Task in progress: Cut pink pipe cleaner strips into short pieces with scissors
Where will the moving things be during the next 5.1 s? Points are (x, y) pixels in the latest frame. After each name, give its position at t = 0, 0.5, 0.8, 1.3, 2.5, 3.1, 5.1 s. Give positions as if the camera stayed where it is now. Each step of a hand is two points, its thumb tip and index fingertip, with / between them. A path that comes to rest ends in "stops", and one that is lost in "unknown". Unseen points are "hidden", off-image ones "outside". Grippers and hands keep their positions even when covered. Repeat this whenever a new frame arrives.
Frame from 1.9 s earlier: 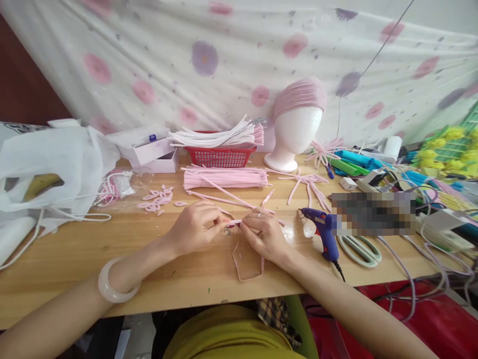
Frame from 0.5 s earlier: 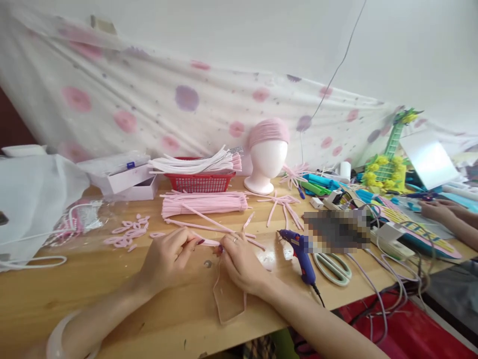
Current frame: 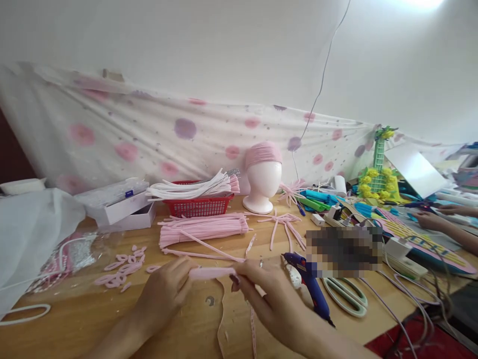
pink pipe cleaner: (212, 272) (215, 217) (233, 226) (235, 228) (221, 249) (229, 265) hidden
pink pipe cleaner: (220, 252) (220, 252) (220, 252) (220, 252) (220, 252) (220, 252) (229, 256)
left hand: (190, 269)/(196, 276) (210, 238)/(215, 222) (223, 235)/(224, 238) (222, 235)/(228, 237) (201, 227)/(203, 234) (209, 233)/(212, 237) (193, 237)/(195, 242)
right hand: (237, 279)/(233, 291) (255, 222)/(251, 227) (254, 223)/(242, 226) (253, 242)/(239, 234) (236, 272)/(233, 282) (238, 264)/(229, 276) unknown

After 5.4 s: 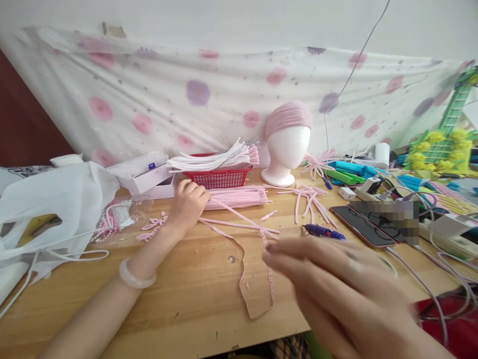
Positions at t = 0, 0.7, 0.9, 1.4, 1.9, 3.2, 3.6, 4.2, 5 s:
pink pipe cleaner: (239, 215) (230, 187) (226, 185) (245, 195) (321, 162) hidden (233, 210) (281, 280) (266, 241)
pink measuring tape: (261, 314) (260, 306) (261, 307) (257, 300) stops
left hand: (209, 197)/(210, 203) (169, 156)/(172, 160) (179, 169)/(185, 171) (209, 180)/(212, 177) (242, 176)/(236, 172) (174, 176)/(174, 172) (184, 186)/(191, 188) (237, 228)/(244, 241) (207, 228)/(208, 228)

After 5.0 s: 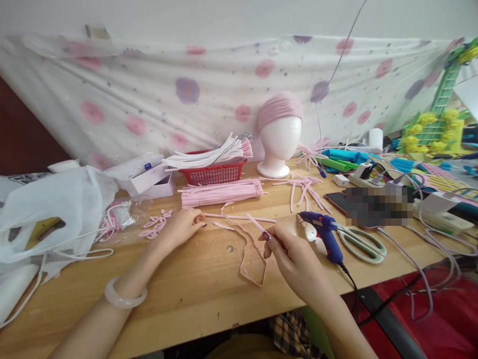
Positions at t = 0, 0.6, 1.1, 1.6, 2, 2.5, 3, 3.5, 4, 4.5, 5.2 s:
pink pipe cleaner: (261, 228) (239, 246) (241, 245) (245, 247) (245, 247) (244, 251) (250, 268) (211, 192) (222, 245) (211, 264) (197, 255)
pink measuring tape: (252, 279) (252, 280) (253, 279) (252, 278) (252, 279) (250, 279) (248, 278) (232, 176) (235, 244) (254, 240) (254, 245)
left hand: (205, 221)/(207, 220) (237, 246)/(238, 247) (237, 242)/(236, 236) (240, 244)/(246, 240) (240, 244)/(243, 243) (240, 245)/(243, 243) (221, 223)/(222, 221) (165, 170)/(162, 169) (169, 227)/(166, 222) (177, 241)/(176, 236) (179, 237)/(177, 230)
right hand: (269, 235)/(266, 248) (247, 250)/(244, 262) (245, 249)/(250, 265) (249, 249)/(257, 267) (248, 250)/(257, 270) (245, 251)/(255, 273) (246, 249)/(243, 252) (277, 178)/(262, 173) (249, 230)/(241, 230) (200, 252)/(194, 272) (200, 256)/(207, 268)

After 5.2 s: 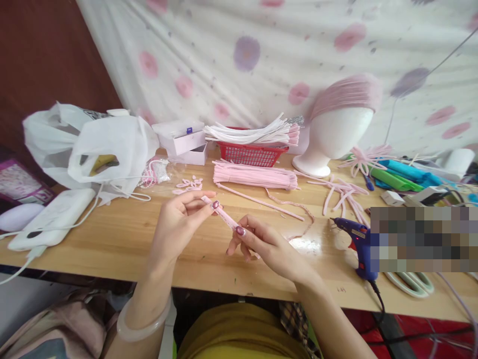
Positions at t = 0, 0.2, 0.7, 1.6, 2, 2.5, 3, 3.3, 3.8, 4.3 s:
pink pipe cleaner: (233, 225) (232, 225) (238, 235) (263, 240) (265, 239) (266, 240) (266, 240) (266, 236) (268, 234) (279, 250)
pink measuring tape: (300, 234) (297, 235) (300, 233) (308, 225) (311, 223) (312, 224) (313, 225) (314, 224) (320, 224) (323, 226)
left hand: (219, 204)/(215, 197) (221, 206)/(214, 194) (221, 208)/(214, 208) (239, 192)/(234, 190) (242, 195)/(237, 191) (244, 197)/(238, 194) (244, 197)/(235, 194) (243, 197)/(236, 194) (244, 196)/(236, 193) (251, 201)/(244, 190)
right hand: (238, 227)/(239, 240) (237, 228)/(236, 232) (242, 230)/(229, 245) (256, 229)/(241, 233) (256, 221)/(240, 226) (256, 222)/(243, 229) (256, 222)/(245, 232) (256, 220)/(248, 231) (259, 220)/(250, 231) (266, 227)/(254, 238)

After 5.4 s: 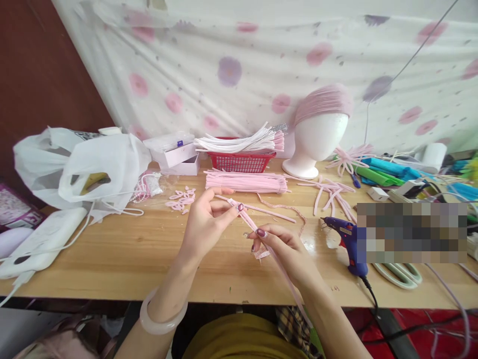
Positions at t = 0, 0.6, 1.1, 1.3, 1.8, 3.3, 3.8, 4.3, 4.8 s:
pink pipe cleaner: (270, 252) (266, 238) (272, 219) (285, 215) (271, 238) (260, 238) (258, 234) (259, 241) (262, 238)
pink measuring tape: (302, 225) (316, 230) (333, 223) (230, 212) (215, 219) stops
left hand: (243, 206)/(233, 194) (258, 251)/(265, 243) (236, 231)/(242, 227) (205, 187)/(196, 180) (271, 227)/(267, 219) (251, 222)/(248, 221) (257, 224)/(253, 222) (267, 238)/(269, 241) (270, 238)/(278, 242)
right hand: (257, 230)/(249, 240) (264, 229)/(258, 247) (276, 220)/(264, 219) (290, 215)/(278, 211) (276, 228)/(269, 233) (264, 250)/(255, 262) (264, 249)/(260, 265) (267, 254)/(268, 284) (269, 253)/(271, 282)

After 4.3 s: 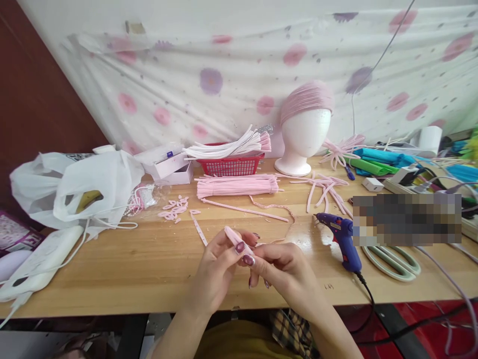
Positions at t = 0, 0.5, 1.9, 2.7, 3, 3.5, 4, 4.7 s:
pink pipe cleaner: (239, 244) (242, 241) (238, 242) (230, 242) (226, 240) (226, 237) (227, 246) (224, 252)
left hand: (245, 240)/(248, 243) (249, 240)/(258, 243) (234, 234)/(237, 231) (213, 223)/(218, 226) (210, 222)/(213, 223) (228, 236)/(236, 232) (236, 248)/(240, 256) (211, 232)/(219, 235)
right hand: (245, 256)/(250, 287) (246, 255)/(253, 284) (243, 252)/(252, 279) (238, 257)/(233, 253) (239, 252)/(234, 252) (241, 255)/(240, 274) (239, 252)/(239, 270) (235, 265)/(241, 291)

